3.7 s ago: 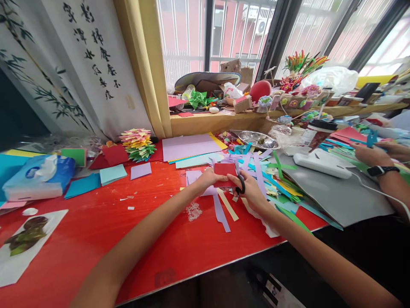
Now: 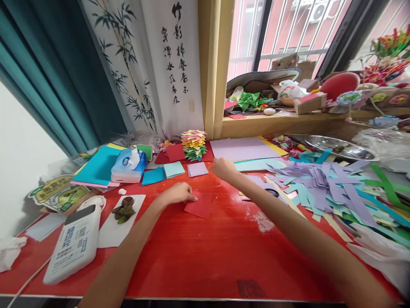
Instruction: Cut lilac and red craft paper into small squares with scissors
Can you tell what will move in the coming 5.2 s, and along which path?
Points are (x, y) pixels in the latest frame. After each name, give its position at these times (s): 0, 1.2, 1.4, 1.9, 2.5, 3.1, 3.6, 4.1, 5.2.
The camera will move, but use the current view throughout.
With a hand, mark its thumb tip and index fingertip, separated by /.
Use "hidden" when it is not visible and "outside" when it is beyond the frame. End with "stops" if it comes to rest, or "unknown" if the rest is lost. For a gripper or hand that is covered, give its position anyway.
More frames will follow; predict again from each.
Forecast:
red paper square: (200, 204) (221, 191) (209, 174) (164, 152) (168, 151) stops
stack of lilac paper squares: (197, 169) (197, 169) (197, 169) (197, 169) (197, 167) (206, 162) (208, 161) (210, 163) (203, 167)
left hand: (197, 198)/(188, 200) (213, 184)/(207, 194) (199, 165)/(194, 175) (166, 150)/(163, 149) (195, 174)/(193, 163) (202, 163)/(200, 154) (204, 164)/(203, 152) (204, 168)/(204, 155) (173, 174)/(173, 168)
right hand: (213, 167)/(215, 168) (245, 196)/(236, 185) (260, 200)/(250, 185) (238, 176)/(232, 177) (207, 173)/(205, 164) (212, 163)/(210, 159) (212, 164)/(214, 153) (213, 166)/(214, 157) (210, 168)/(205, 160)

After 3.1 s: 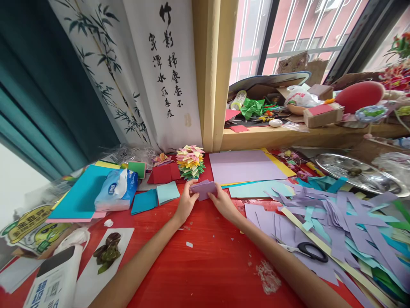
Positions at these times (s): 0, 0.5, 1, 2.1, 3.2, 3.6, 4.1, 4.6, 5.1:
stack of light blue paper squares: (168, 192) (168, 192) (168, 192) (170, 197) (176, 195) (174, 201) stops
stack of teal paper squares: (145, 201) (145, 201) (145, 201) (145, 201) (145, 201) (145, 201) (145, 206) (146, 208) (140, 209)
left hand: (198, 192)/(197, 180) (201, 193)/(199, 179) (201, 198)/(201, 181) (166, 202)/(168, 191) (172, 193)/(176, 184) (165, 196)/(169, 189) (149, 211)/(152, 198) (154, 205)/(155, 189) (178, 208)/(183, 197)
right hand: (210, 192)/(208, 186) (210, 194)/(212, 180) (211, 196)/(212, 184) (208, 195)/(203, 183) (206, 192)/(202, 176) (206, 193)/(202, 175) (203, 194)/(203, 179) (198, 201)/(196, 186) (199, 201)/(193, 196)

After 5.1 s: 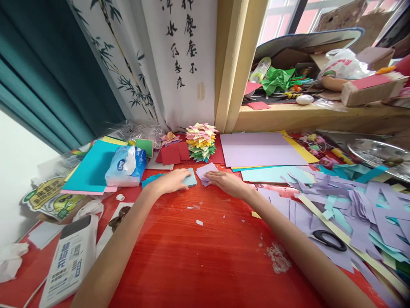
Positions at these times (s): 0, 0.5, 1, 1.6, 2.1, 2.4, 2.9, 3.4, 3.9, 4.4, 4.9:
light blue paper squares: hidden (181, 180) (202, 209) (200, 217) stops
lilac paper squares: hidden (208, 183) (220, 208) (225, 213) stops
left hand: (188, 187)/(193, 176) (186, 181)/(191, 179) (203, 214)/(201, 219) (190, 187)/(193, 182) (186, 181)/(191, 182) (185, 177)/(186, 177) (202, 205)/(200, 207) (189, 186)/(191, 182) (188, 177)/(189, 180) (204, 228)/(203, 229) (192, 186)/(191, 184)
right hand: (210, 182)/(203, 176) (215, 192)/(204, 187) (224, 211)/(217, 201) (213, 181)/(207, 181) (214, 178)/(210, 179) (218, 175)/(212, 175) (222, 207)/(214, 202) (213, 183)/(207, 183) (213, 183)/(207, 181) (212, 178)/(211, 180) (211, 181)/(208, 180)

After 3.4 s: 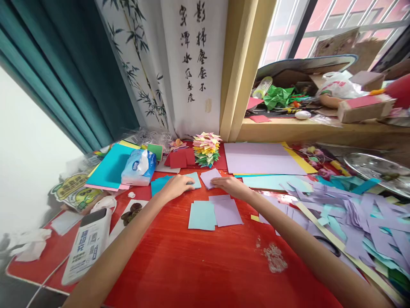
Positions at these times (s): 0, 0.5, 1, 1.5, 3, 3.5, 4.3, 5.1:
left hand: (195, 187)/(196, 185) (193, 179)/(194, 183) (207, 225)/(205, 226) (197, 187)/(196, 186) (193, 183)/(195, 184) (198, 212)/(206, 209) (205, 222)/(203, 228) (202, 219)/(203, 227)

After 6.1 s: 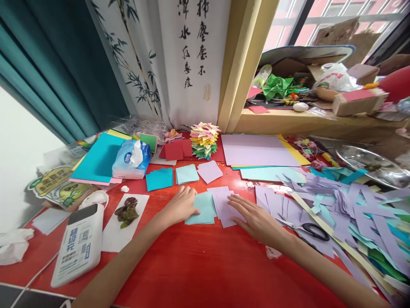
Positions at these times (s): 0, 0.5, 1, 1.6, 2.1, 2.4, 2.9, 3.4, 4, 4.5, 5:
light blue paper squares: (202, 208) (219, 203) (234, 210) (240, 195) (246, 197) (248, 200) (250, 199) (250, 196) (248, 190) stops
lilac paper squares: (225, 204) (229, 219) (234, 195) hidden hidden hidden hidden hidden hidden hidden hidden
single light blue paper square: hidden hidden hidden hidden hidden hidden hidden hidden hidden (174, 180) (201, 201)
left hand: (201, 212)/(197, 202) (216, 201)/(215, 193) (228, 206)/(224, 204) (233, 200)/(232, 182) (235, 202)/(235, 185) (233, 204)/(243, 191) (232, 203)/(240, 194) (226, 184)/(230, 178) (188, 177)/(190, 176) (183, 179)/(188, 175) (166, 186)/(165, 173)
right hand: (232, 219)/(225, 205) (235, 211)/(227, 195) (240, 204)/(241, 185) (245, 197)/(244, 191) (248, 200)/(248, 190) (247, 203)/(248, 194) (248, 204)/(250, 190) (252, 195)/(249, 194) (229, 185)/(222, 178) (212, 186)/(206, 173) (213, 216)/(204, 219)

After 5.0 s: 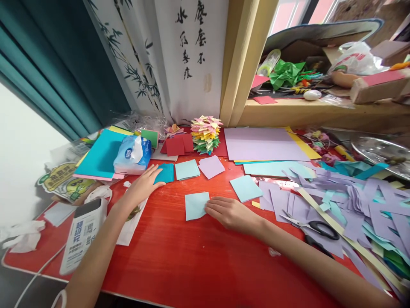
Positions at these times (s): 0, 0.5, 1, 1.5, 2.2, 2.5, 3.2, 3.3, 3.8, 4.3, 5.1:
teal paper square: hidden (160, 176) (199, 211) (199, 211) (199, 211) (199, 211) (199, 211) (199, 211) (199, 211) (199, 211) hidden
teal paper square: hidden hidden hidden hidden (160, 175) (188, 206) (185, 212) stops
teal paper square: hidden hidden hidden hidden hidden hidden hidden hidden (159, 174) (205, 204) (200, 220)
left hand: (166, 181)/(165, 169) (156, 176)/(161, 173) (176, 190)/(177, 183) (163, 179)/(168, 178) (161, 174)/(159, 172) (191, 222)/(192, 222) (167, 181)/(169, 174) (166, 179)/(169, 177) (159, 170)/(154, 174) (198, 194)/(185, 200) (180, 188)/(179, 186)
right hand: (212, 212)/(203, 215) (217, 216)/(208, 217) (212, 222)/(208, 214) (212, 220)/(208, 213) (213, 219)/(208, 213) (215, 219)/(208, 213) (214, 219)/(208, 214) (214, 219)/(208, 214) (214, 219)/(208, 214) (216, 205)/(210, 203) (206, 221)/(206, 202)

